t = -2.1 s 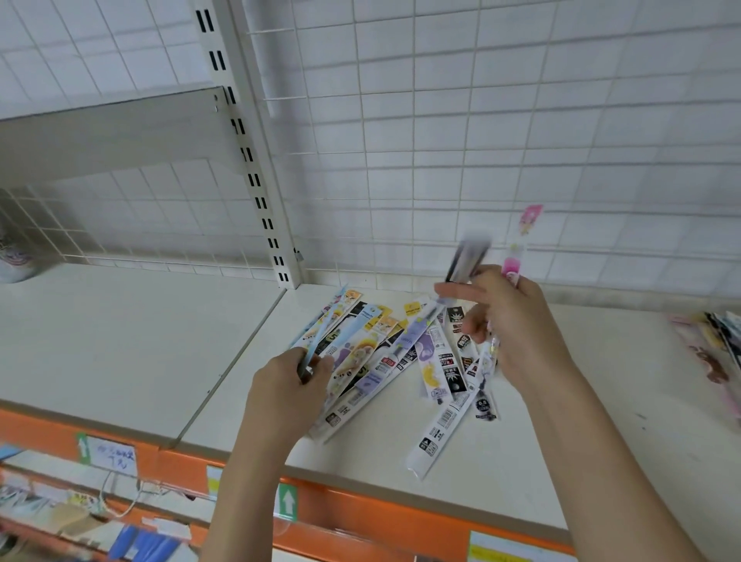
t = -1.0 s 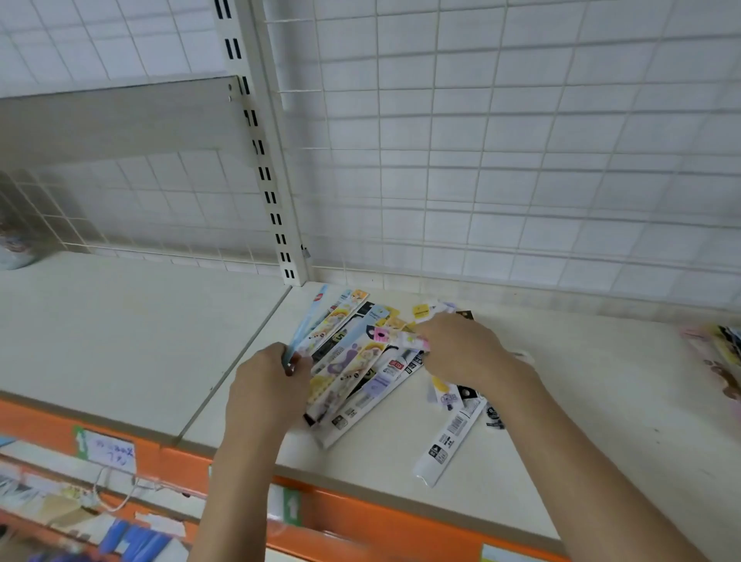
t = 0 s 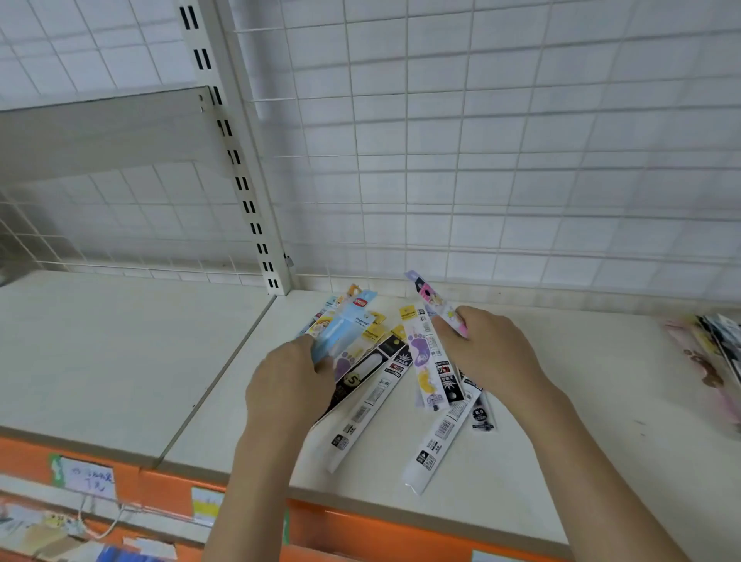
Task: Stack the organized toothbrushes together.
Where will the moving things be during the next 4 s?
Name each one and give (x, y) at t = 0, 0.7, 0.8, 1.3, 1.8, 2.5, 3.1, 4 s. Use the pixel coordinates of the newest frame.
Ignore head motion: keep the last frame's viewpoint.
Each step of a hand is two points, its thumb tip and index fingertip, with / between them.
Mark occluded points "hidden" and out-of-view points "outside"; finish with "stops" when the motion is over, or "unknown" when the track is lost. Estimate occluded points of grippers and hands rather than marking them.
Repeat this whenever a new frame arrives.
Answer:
bunch of yellow and blue toothbrush packs: (328, 342) (339, 356) (345, 355) (322, 355) (293, 338) (324, 355) (293, 350) (266, 353)
bunch of purple and pink toothbrush packs: (454, 321) (458, 328) (460, 327) (464, 333) (463, 334) (476, 332) (436, 326) (424, 306)
left hand: (322, 345)/(313, 355) (347, 366)/(322, 368) (338, 366)/(322, 367) (329, 364)/(303, 376) (304, 336)/(292, 365) (334, 360)/(317, 374) (296, 352)/(291, 374) (298, 353)/(275, 378)
right hand: (436, 317)/(463, 339) (456, 332)/(477, 351) (459, 330)/(479, 350) (464, 334)/(484, 352) (467, 338)/(485, 356) (482, 339)/(496, 355) (426, 343)/(443, 334) (421, 317)/(421, 305)

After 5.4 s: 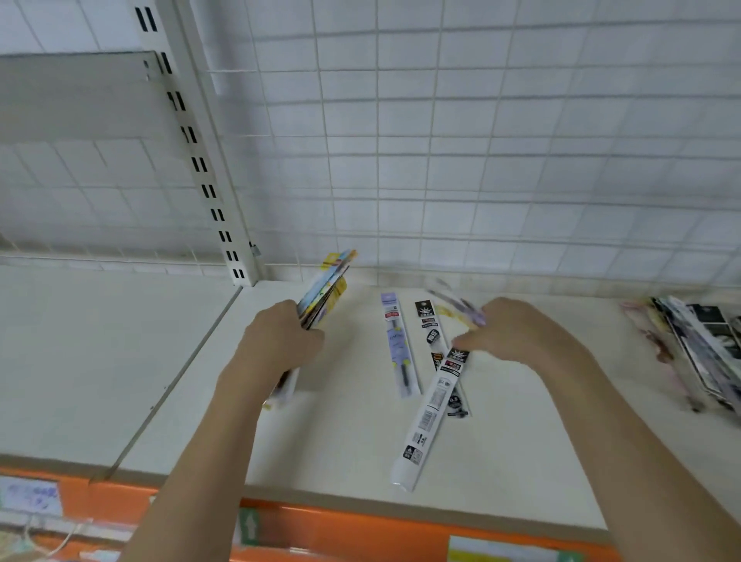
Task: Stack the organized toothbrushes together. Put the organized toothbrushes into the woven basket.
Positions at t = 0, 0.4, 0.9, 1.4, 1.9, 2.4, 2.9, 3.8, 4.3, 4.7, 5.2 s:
bunch of yellow and blue toothbrush packs: (309, 315) (310, 319) (287, 301) (294, 297) (289, 291) (320, 293) (358, 282) (666, 321) outside outside outside
bunch of purple and pink toothbrush packs: (472, 315) (465, 322) (466, 287) (423, 335) (503, 226) (487, 285) (583, 298) outside outside outside outside
left hand: (309, 331)/(300, 330) (307, 340)/(297, 339) (287, 325)/(284, 313) (292, 323)/(290, 305) (308, 302)/(294, 297) (328, 318)/(319, 314) (398, 312)/(391, 311) (693, 354)/(683, 342) outside outside outside
right hand: (454, 342)/(486, 342) (456, 345)/(485, 343) (448, 286)/(467, 289) (418, 333)/(421, 332) (477, 225)/(482, 216) (449, 309)/(461, 323) (550, 330)/(557, 337) outside outside outside outside

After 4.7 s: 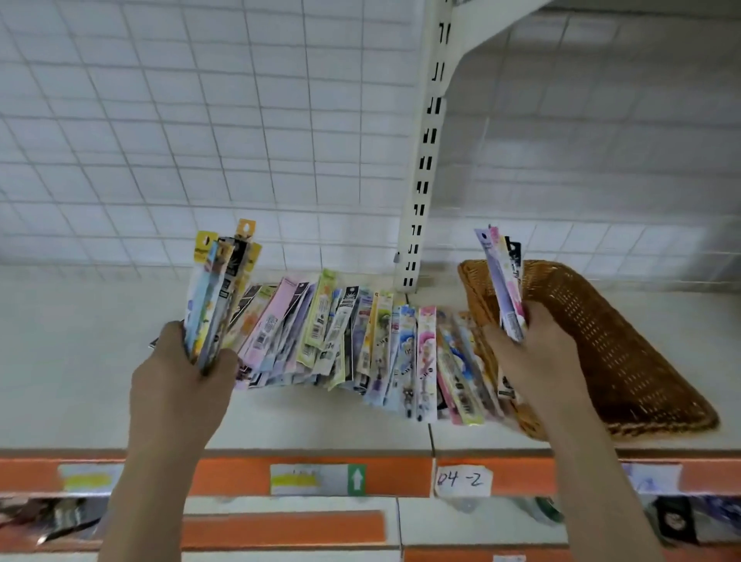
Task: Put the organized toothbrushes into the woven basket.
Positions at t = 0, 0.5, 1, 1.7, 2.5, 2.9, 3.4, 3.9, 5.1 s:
bunch of yellow and blue toothbrush packs: (214, 311) (254, 318) (375, 326) (476, 332) (541, 349) (547, 359) (540, 362) stops
bunch of purple and pink toothbrush packs: (509, 299) (568, 333) (587, 348) (578, 361) (588, 367) stops
bunch of pink, blue and green toothbrush packs: (434, 365) (434, 365) (434, 365) (434, 365) (434, 365) (434, 365) (434, 365) (434, 365) (406, 342)
left hand: (218, 351)/(203, 352) (259, 357)/(246, 364) (387, 365)/(385, 378) (513, 355)/(499, 347) (572, 361)/(525, 312) (564, 345)/(546, 358) (500, 328)/(501, 348) (283, 349)/(290, 361) (261, 336)/(267, 329)
right hand: (488, 321)/(499, 321) (568, 357)/(569, 351) (590, 366)/(600, 329) (594, 351)/(585, 308) (643, 343)/(634, 334) (641, 345)/(630, 332) (618, 297)/(604, 302) (393, 332)/(400, 310) (393, 334)/(425, 307)

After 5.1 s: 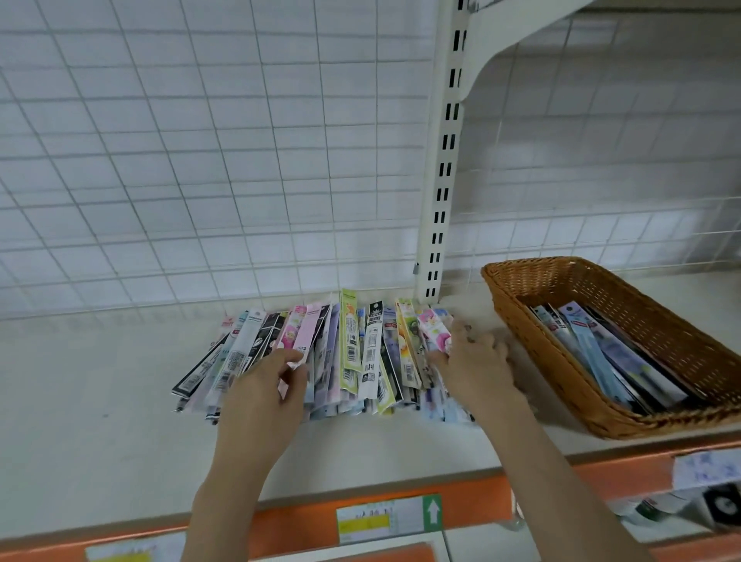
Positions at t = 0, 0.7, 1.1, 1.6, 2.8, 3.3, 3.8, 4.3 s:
bunch of pink, blue and green toothbrush packs: (446, 353) (458, 355) (447, 338) (435, 326) (433, 317) (447, 295) (491, 324) (549, 265)
bunch of white and black toothbrush packs: (226, 359) (226, 359) (226, 359) (224, 365) (244, 341) (227, 314) (345, 333) (350, 344)
left hand: (299, 365)/(303, 357) (298, 369)/(303, 359) (268, 351)/(272, 342) (241, 358)/(220, 350) (249, 348)/(236, 348) (240, 319)/(220, 320) (380, 340)/(367, 325) (380, 357)/(368, 366)
right hand: (432, 347)/(458, 315) (447, 357)/(462, 352) (441, 342)/(453, 339) (434, 327)/(438, 318) (430, 330)/(438, 320) (423, 301)/(449, 288) (465, 333)/(481, 326) (511, 289)/(532, 279)

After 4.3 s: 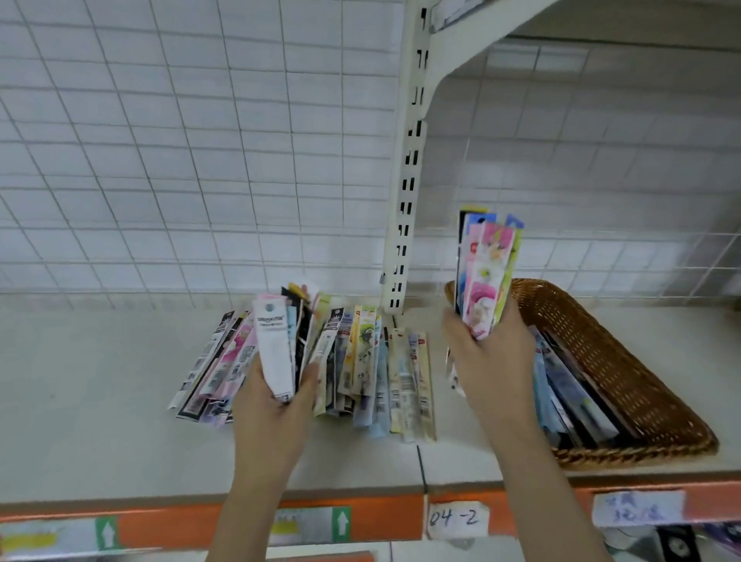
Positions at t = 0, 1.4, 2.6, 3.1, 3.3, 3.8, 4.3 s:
bunch of pink, blue and green toothbrush packs: (483, 290) (581, 379) stops
bunch of white and black toothbrush packs: (284, 350) (540, 344) (531, 380) stops
bunch of yellow and green toothbrush packs: (391, 382) (391, 382) (391, 382) (391, 382) (391, 382) (383, 366) (388, 374)
left hand: (313, 365)/(297, 373) (561, 354)/(518, 331) (435, 380)/(436, 385) (205, 398)/(211, 400) (176, 387)/(183, 391) (186, 364)/(191, 366) (191, 365)/(195, 366)
right hand: (446, 310)/(464, 302) (623, 368)/(614, 363) (565, 327)/(554, 335) (378, 359)/(387, 353) (363, 355)/(412, 333) (349, 352)/(400, 342) (376, 396)/(381, 381)

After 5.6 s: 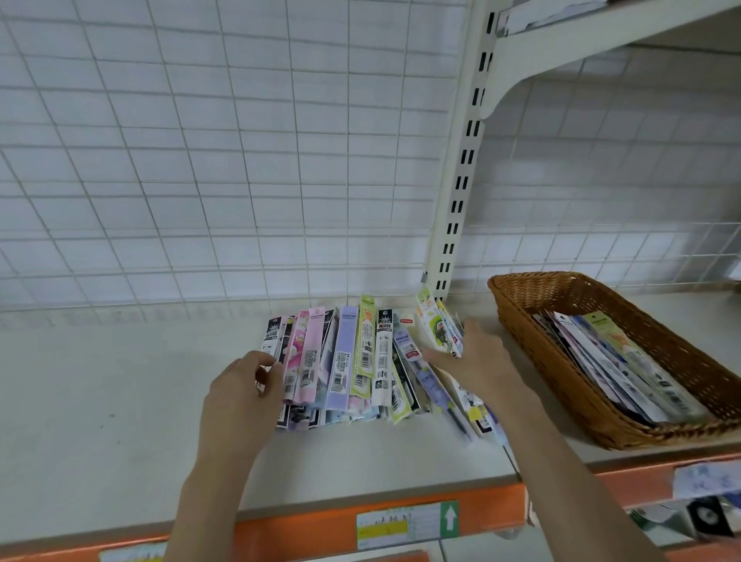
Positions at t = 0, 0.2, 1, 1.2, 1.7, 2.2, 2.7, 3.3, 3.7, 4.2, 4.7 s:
bunch of yellow and green toothbrush packs: (454, 357) (451, 363) (450, 270) (458, 286) (481, 297) (498, 312) (482, 319) (499, 287) (641, 316) (633, 357) (655, 361)
bunch of black and pink toothbrush packs: (295, 362) (295, 362) (296, 363) (294, 363) (280, 364) (296, 369) (291, 347) (328, 305) (482, 311) (580, 309) (618, 353)
left hand: (271, 367)/(276, 365) (274, 365)/(277, 364) (313, 352)/(263, 346) (312, 359)/(285, 367) (296, 371)/(268, 357) (305, 373)/(285, 364) (301, 363)/(289, 356) (343, 302)/(329, 303) (488, 311)/(483, 309) (586, 305)/(559, 300) (633, 345)/(567, 291)
right hand: (422, 352)/(456, 340) (420, 369)/(441, 344) (443, 286)/(453, 251) (444, 298)/(461, 264) (453, 306)/(489, 278) (466, 337)/(488, 318) (460, 346)/(474, 326) (478, 317)/(487, 294) (629, 328)/(658, 300) (631, 331)/(625, 332) (678, 360)/(666, 351)

